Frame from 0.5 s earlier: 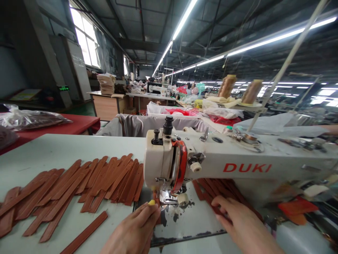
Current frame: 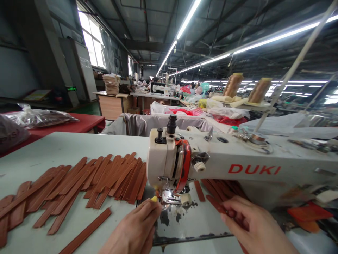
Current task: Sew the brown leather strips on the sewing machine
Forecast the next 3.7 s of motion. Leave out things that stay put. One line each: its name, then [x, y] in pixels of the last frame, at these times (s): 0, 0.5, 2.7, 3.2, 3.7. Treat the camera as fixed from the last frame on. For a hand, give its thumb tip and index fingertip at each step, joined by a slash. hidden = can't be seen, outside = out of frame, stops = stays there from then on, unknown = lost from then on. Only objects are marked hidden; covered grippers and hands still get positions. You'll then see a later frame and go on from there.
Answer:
brown leather strip: [157, 213] [143, 176] hidden hidden hidden
brown leather strip: [224, 213] [161, 232] hidden [158, 221] [159, 227]
left hand: [147, 223]/[164, 208] [144, 187]/[151, 193] unknown
right hand: [225, 214]/[221, 219] [164, 241]/[157, 239] unknown

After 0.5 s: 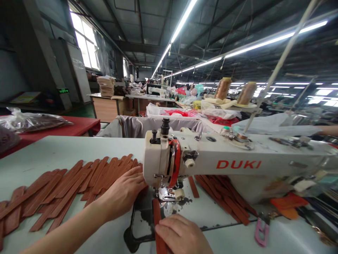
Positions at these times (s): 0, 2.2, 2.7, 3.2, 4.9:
brown leather strip: [158, 226] hidden [156, 217] [156, 222] hidden
brown leather strip: [193, 187] [193, 187] [193, 187] [193, 187] [156, 224]

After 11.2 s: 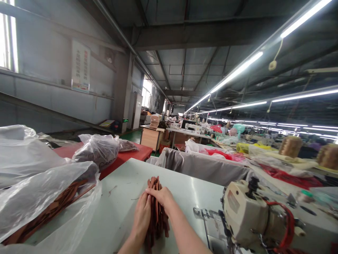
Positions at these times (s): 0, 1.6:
bunch of brown leather strips: [155, 212] [144, 172]
left hand: [151, 193]/[152, 188] [21, 230]/[36, 224]
right hand: [149, 190]/[151, 190] [154, 157]/[152, 161]

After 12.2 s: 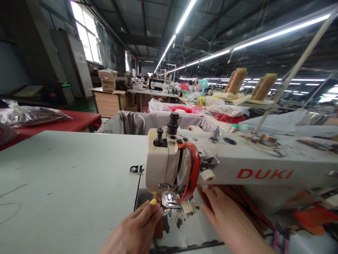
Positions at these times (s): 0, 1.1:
brown leather strip: [158, 219] [138, 178]
left hand: [156, 225]/[168, 211] [134, 192]/[142, 190]
right hand: [208, 203]/[199, 191] [158, 241]/[155, 242]

